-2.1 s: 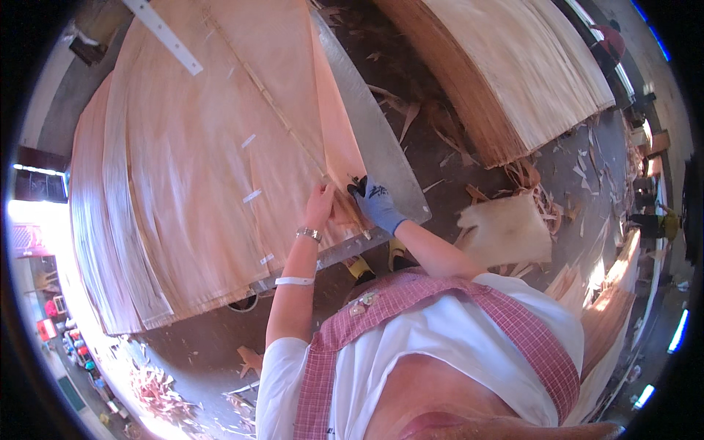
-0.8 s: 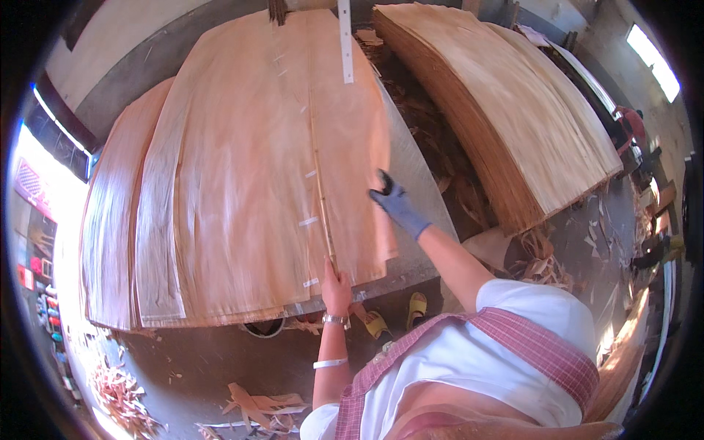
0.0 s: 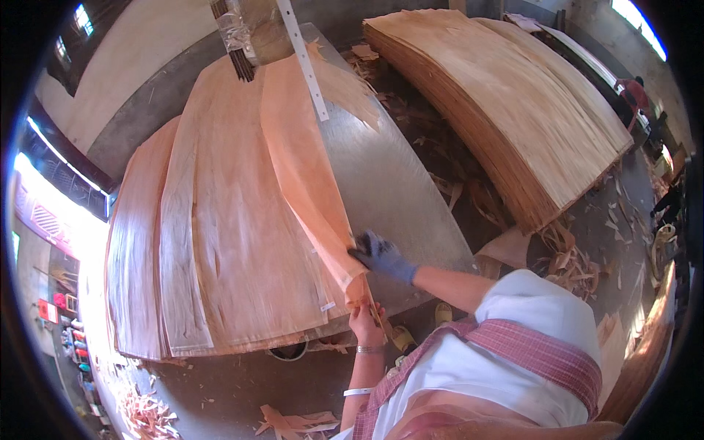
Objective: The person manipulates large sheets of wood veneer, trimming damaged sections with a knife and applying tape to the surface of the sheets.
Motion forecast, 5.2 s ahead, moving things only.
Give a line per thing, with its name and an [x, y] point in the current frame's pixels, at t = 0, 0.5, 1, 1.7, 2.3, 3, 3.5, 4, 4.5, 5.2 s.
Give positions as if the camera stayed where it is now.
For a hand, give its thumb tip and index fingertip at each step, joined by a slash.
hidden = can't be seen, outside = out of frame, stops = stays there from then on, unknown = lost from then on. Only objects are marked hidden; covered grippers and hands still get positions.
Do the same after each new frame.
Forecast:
large wood veneer sheet: [253, 203] [321, 182] [377, 182] [398, 177] [400, 169] [389, 178] [381, 185] [378, 186] [369, 195] [352, 177]
long thin bamboo stick: [352, 236] hidden hidden hidden hidden [462, 270] [430, 168] [376, 158] [386, 177] [385, 183]
utility knife: [357, 244] [459, 245] [514, 246] [517, 206] [510, 216] hidden hidden [434, 225] [431, 230] [437, 228]
left hand: [363, 299]/[366, 300] [356, 302]/[368, 299] [362, 332]/[363, 324] [396, 274]/[398, 278] [418, 245]/[381, 231] unknown
right hand: [351, 255]/[360, 236] [443, 229]/[445, 238] [506, 249]/[506, 253] [510, 206]/[514, 214] [502, 211]/[504, 218] [469, 272]/[471, 267] [488, 274]/[490, 273] [432, 231]/[439, 229] [430, 240]/[440, 217] [438, 232]/[440, 221]

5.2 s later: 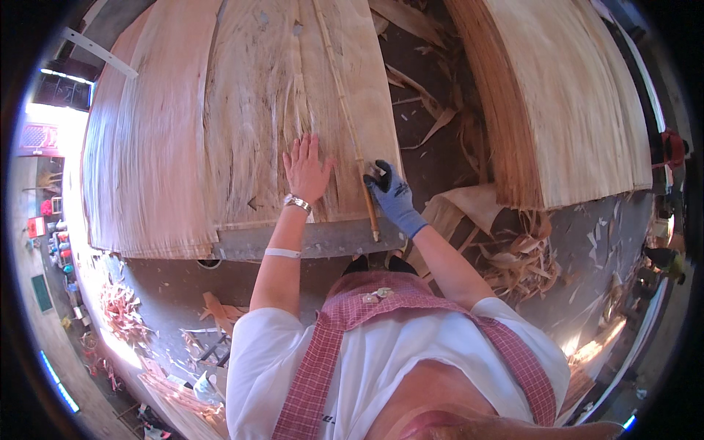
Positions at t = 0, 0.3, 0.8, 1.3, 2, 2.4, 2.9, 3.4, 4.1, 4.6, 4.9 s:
utility knife: [372, 172] [338, 178] [331, 181] [377, 158] [328, 80] [318, 87] [317, 98] [308, 100] [348, 172] [443, 217] [446, 202]
white tape strip: hidden hidden [307, 200] [356, 162] [310, 92] [302, 98] [310, 107] [301, 105] hidden hidden hidden
left hand: [327, 159]/[311, 135] [295, 114]/[285, 109] [290, 91]/[273, 92] [334, 117]/[306, 97] [306, 124]/[286, 108] [311, 123]/[285, 108] [312, 123]/[301, 105] [315, 123]/[310, 108] [309, 116]/[299, 109] [281, 116]/[270, 108] [293, 115]/[279, 112]
right hand: [371, 178]/[381, 162] [326, 187]/[328, 174] [330, 199]/[325, 173] [377, 170]/[375, 169] [328, 92]/[327, 96] [316, 98]/[317, 102] [314, 106]/[320, 111] [315, 103]/[320, 97] [352, 181]/[355, 166] [441, 205]/[438, 209] [451, 191]/[449, 192]

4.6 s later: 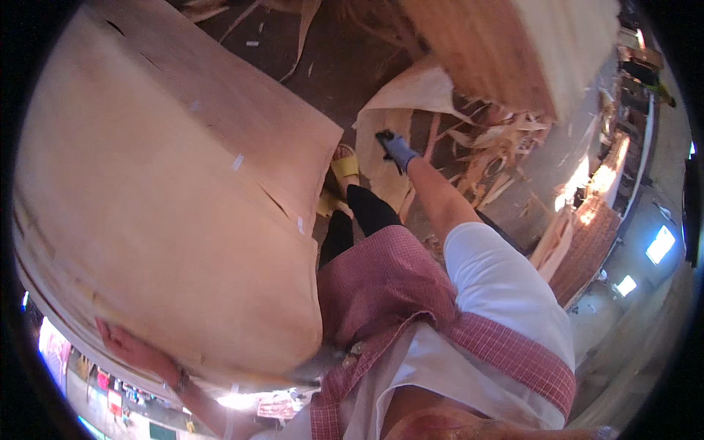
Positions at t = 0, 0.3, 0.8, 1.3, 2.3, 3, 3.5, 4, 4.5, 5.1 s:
utility knife: [389, 145] [382, 109] [484, 204] [515, 373] hidden hidden hidden hidden [59, 298] [31, 225]
small pale veneer piece: [401, 115] [399, 114] [462, 164] hidden hidden hidden hidden hidden [101, 411] [107, 401]
left hand: [113, 328]/[101, 321] [115, 326]/[108, 319] [109, 308]/[98, 299] [224, 236]/[195, 202] unknown
right hand: [377, 133]/[377, 136] [380, 92]/[378, 93] [475, 190]/[476, 190] [516, 366]/[521, 364] unknown

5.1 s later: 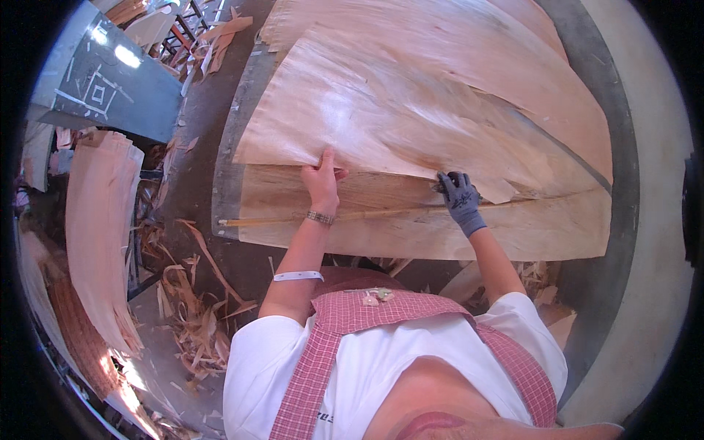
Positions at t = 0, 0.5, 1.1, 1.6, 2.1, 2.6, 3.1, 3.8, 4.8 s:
utility knife: [445, 186] [573, 136] [442, 87] [441, 93] [345, 101] [340, 106] [339, 108] [373, 84] [330, 131]
small pale veneer piece: [380, 121] [404, 138] [353, 140] [350, 141] [339, 144] [336, 151] [330, 151] [353, 148] [334, 155]
left hand: [330, 145]/[331, 151] [311, 170]/[315, 164] [279, 164]/[267, 168] [268, 170]/[261, 179] [266, 175]/[262, 186] [268, 188]/[261, 195] [268, 189]/[243, 193] unknown
right hand: [447, 189]/[441, 171] [560, 143]/[559, 135] [440, 90]/[444, 87] [444, 96]/[447, 89] [352, 104]/[341, 85] [353, 108]/[341, 91] [355, 110]/[343, 93] [375, 84]/[378, 71] [335, 132]/[324, 111]

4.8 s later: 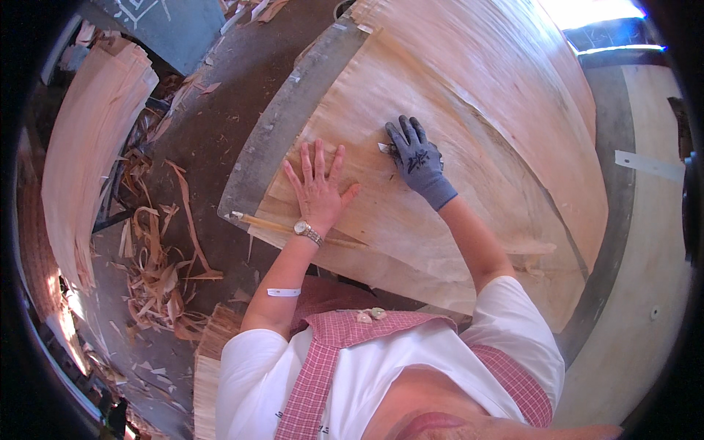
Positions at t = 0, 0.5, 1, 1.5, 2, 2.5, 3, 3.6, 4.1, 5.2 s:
utility knife: [389, 148] [384, 139] [381, 136] [407, 130] [303, 172] [368, 199] [407, 211] [436, 127] [375, 60] [460, 221]
right hand: [394, 152]/[392, 125] [393, 145]/[392, 118] [390, 143]/[390, 115] [402, 143]/[404, 130] [313, 183]/[317, 175] [382, 211]/[379, 201] [423, 216]/[420, 210] [443, 139]/[447, 135] [385, 69]/[388, 63] [463, 229]/[467, 223]

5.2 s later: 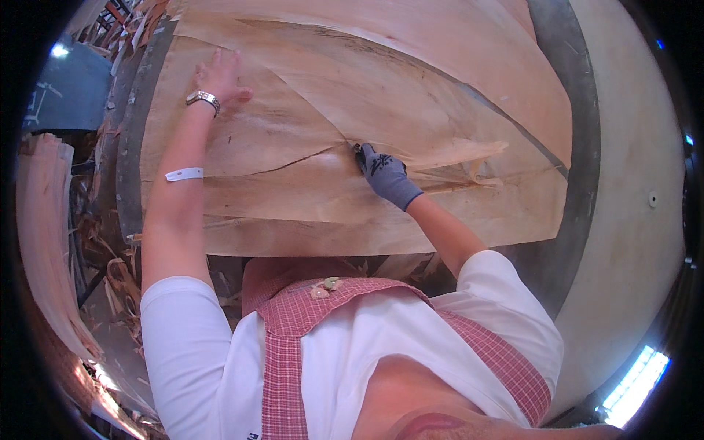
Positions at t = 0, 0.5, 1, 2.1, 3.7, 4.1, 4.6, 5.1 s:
utility knife: [357, 153] [373, 150] [451, 122] [237, 123] [222, 36] [280, 23] [319, 90] [345, 124]
forked veneer offcut: [407, 121] [418, 121] [397, 126] [453, 143] stops
white tape strip: hidden hidden hidden [194, 160] [207, 55] [197, 37] stops
left hand: [242, 94]/[236, 53] [244, 91]/[236, 49] [243, 88]/[224, 38] [253, 92]/[225, 44] [213, 76]/[207, 42] [210, 71]/[204, 37] [285, 111]/[299, 92] [323, 146]/[331, 127]
right hand: [363, 160]/[368, 152] [376, 160]/[382, 145] [459, 131]/[462, 127] [222, 157]/[217, 151] [215, 53]/[227, 55] [269, 43]/[276, 49] [299, 103]/[302, 110] [337, 139]/[351, 135]

